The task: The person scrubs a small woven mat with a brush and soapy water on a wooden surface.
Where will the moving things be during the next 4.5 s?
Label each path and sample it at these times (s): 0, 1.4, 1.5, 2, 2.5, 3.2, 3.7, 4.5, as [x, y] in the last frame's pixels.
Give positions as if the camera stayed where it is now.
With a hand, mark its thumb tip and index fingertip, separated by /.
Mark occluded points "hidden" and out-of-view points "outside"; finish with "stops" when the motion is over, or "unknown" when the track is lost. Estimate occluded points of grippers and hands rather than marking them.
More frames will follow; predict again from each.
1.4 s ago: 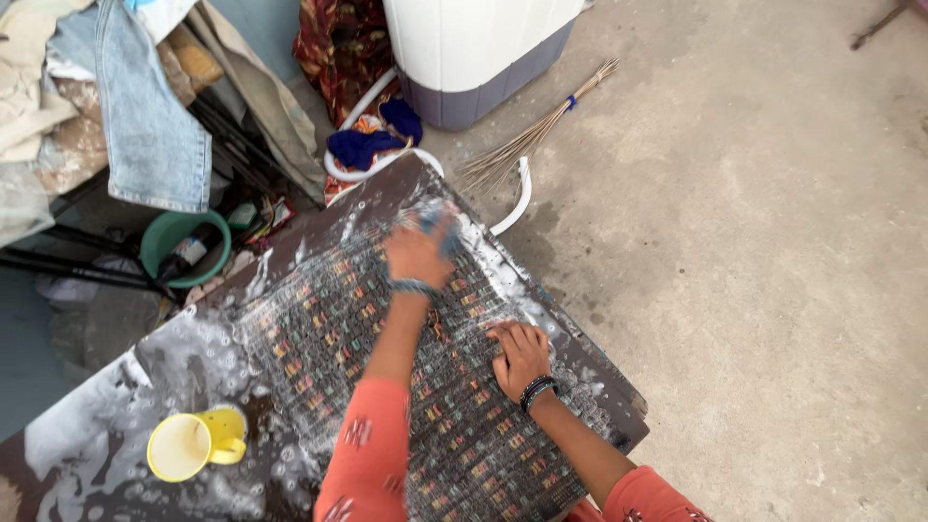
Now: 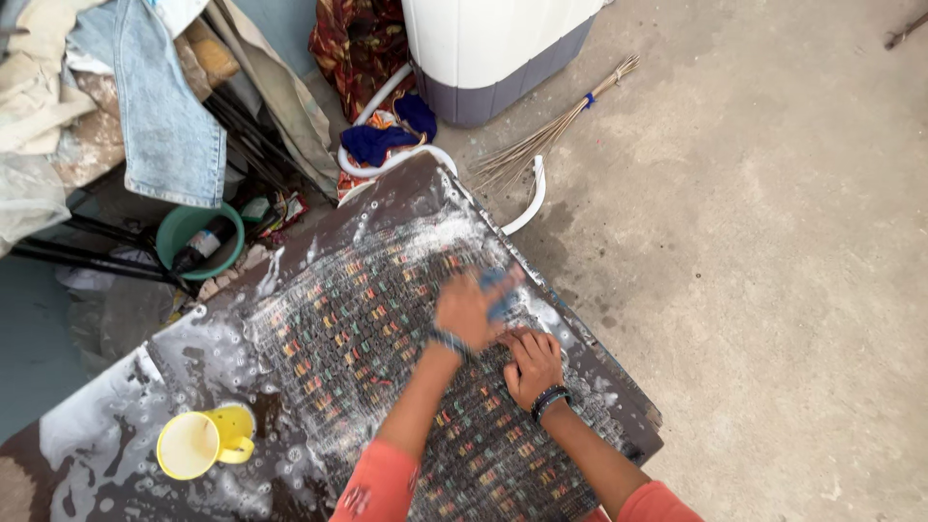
blue scrub brush: [497, 293] [466, 228] [420, 219] [280, 285] [326, 266] [452, 247] [311, 320] [279, 373]
left hand: [488, 308]/[511, 268] [491, 251]/[482, 206] [447, 230]/[418, 195] [322, 279]/[254, 260] [370, 273]/[319, 241] [475, 277]/[445, 226] [356, 316]/[294, 299] [324, 366]/[249, 353]

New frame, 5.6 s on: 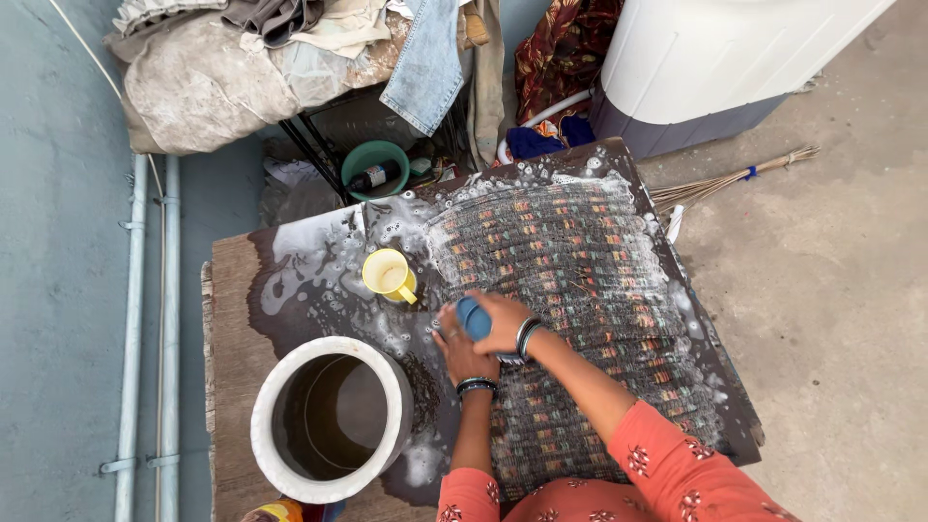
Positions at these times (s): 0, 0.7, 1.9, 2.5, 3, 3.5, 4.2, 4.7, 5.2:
blue scrub brush: [473, 319] [459, 262] [460, 257] [456, 250] [584, 186] [448, 214] [443, 217] [564, 202] [640, 209]
left hand: [484, 333]/[454, 307] [481, 338]/[448, 303] [486, 344]/[464, 320] [481, 341]/[468, 328] [478, 340]/[467, 327] [481, 339]/[473, 311] stops
right hand: [482, 337]/[493, 274] [483, 273]/[442, 249] [483, 270]/[436, 249] [477, 268]/[438, 237] [556, 197]/[568, 181] [453, 233]/[461, 191] [443, 243]/[448, 197] [544, 224]/[585, 200] [613, 229]/[638, 191]

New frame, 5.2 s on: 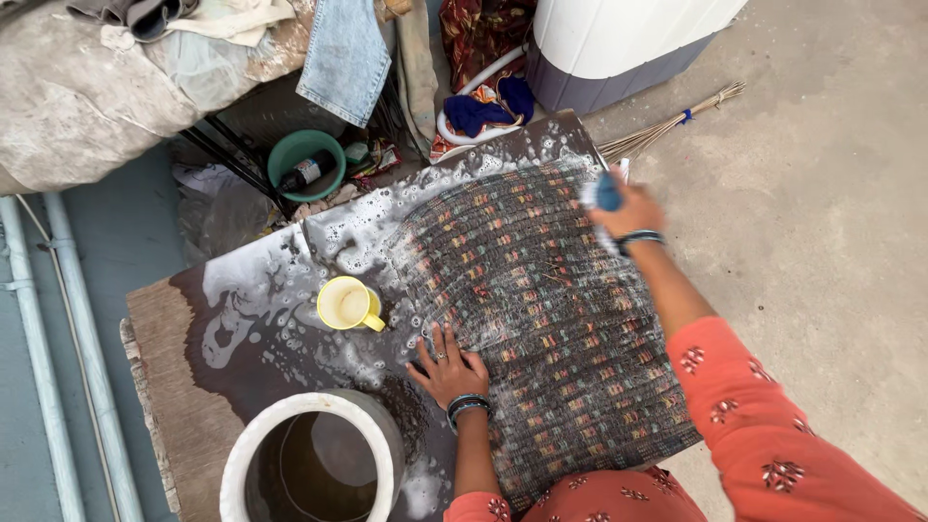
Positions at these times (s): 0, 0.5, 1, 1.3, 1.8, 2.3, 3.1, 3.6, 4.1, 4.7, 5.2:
blue scrub brush: [606, 193] [435, 268] [447, 229] [468, 331] [398, 258] [383, 215] [401, 238] [603, 184] [528, 236] [442, 291] [585, 222]
left hand: [461, 353]/[447, 327] [457, 347]/[447, 334] [455, 342]/[436, 326] [452, 344]/[407, 333] [452, 356]/[420, 325] [449, 358]/[433, 321] [451, 352]/[441, 325] [447, 351]/[436, 329] [446, 349]/[437, 332] [448, 349]/[419, 329] [445, 341]/[417, 325]
right hand: [581, 217]/[600, 173] [442, 295]/[437, 242] [458, 254]/[469, 213] [494, 343]/[433, 327] [421, 277]/[395, 240] [397, 257]/[368, 217] [406, 262]/[425, 213] [569, 207]/[599, 173] [522, 264]/[527, 221] [447, 314]/[443, 259] [574, 243]/[606, 211]

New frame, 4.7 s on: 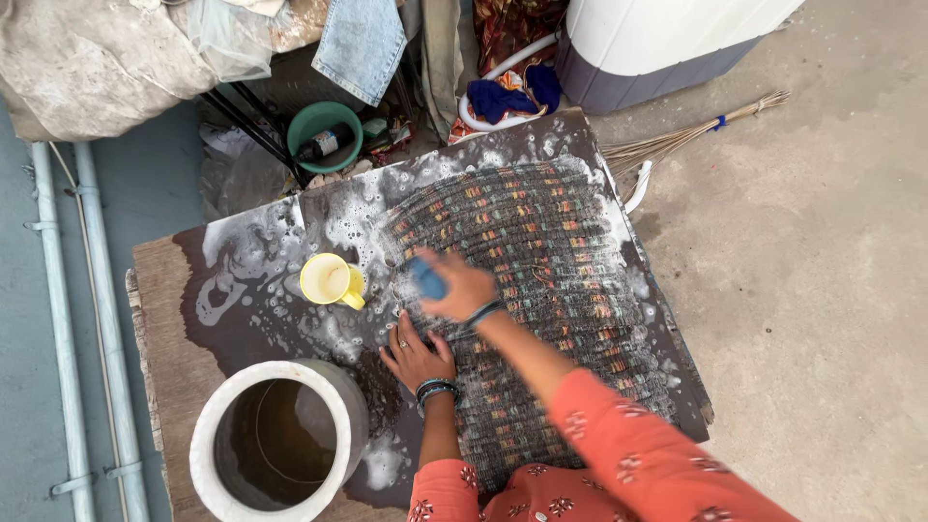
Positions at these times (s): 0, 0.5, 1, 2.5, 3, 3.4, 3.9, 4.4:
blue scrub brush: [426, 278] [580, 225] [581, 234] [566, 169] [393, 249] [595, 190] [430, 258] [489, 229]
left hand: [429, 335]/[402, 313] [427, 327]/[402, 309] [408, 289]/[399, 295] [446, 267]/[404, 245] [410, 270]/[380, 253] [411, 274]/[400, 257] [437, 313]/[409, 287] [436, 307]/[398, 286]
right hand: [428, 302]/[431, 248] [566, 245]/[604, 216] [569, 248]/[597, 213] [552, 196]/[577, 165] [393, 266]/[396, 220] [566, 209]/[595, 169] [430, 286]/[438, 234] [481, 256]/[504, 222]

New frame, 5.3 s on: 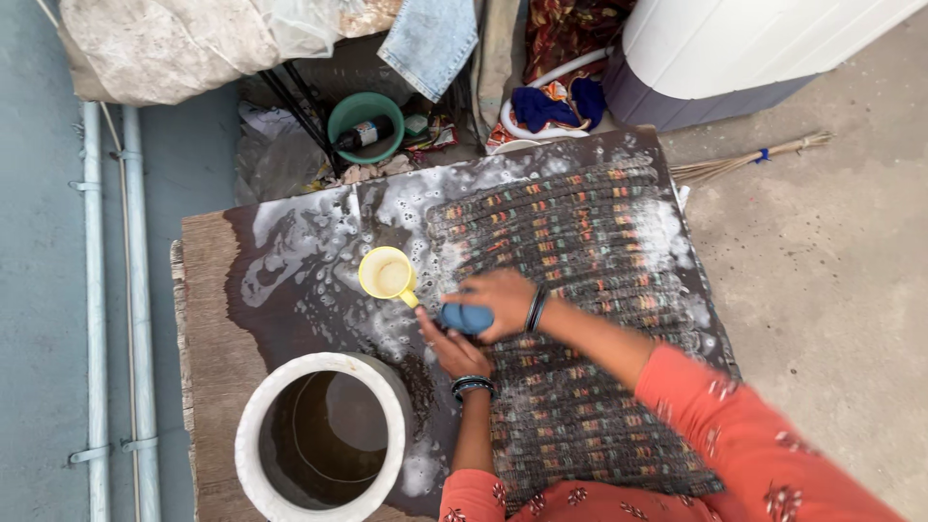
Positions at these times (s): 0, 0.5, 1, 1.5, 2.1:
blue scrub brush: [465, 316] [459, 322] [442, 301] [436, 247] [572, 194]
left hand: [453, 328]/[421, 308] [459, 334]/[423, 309] [461, 329]/[427, 304] [470, 323]/[439, 300] [467, 326]/[454, 297]
right hand: [479, 330]/[446, 288] [475, 337]/[430, 302] [460, 318]/[425, 275] [445, 270]/[429, 219] [561, 216]/[603, 194]

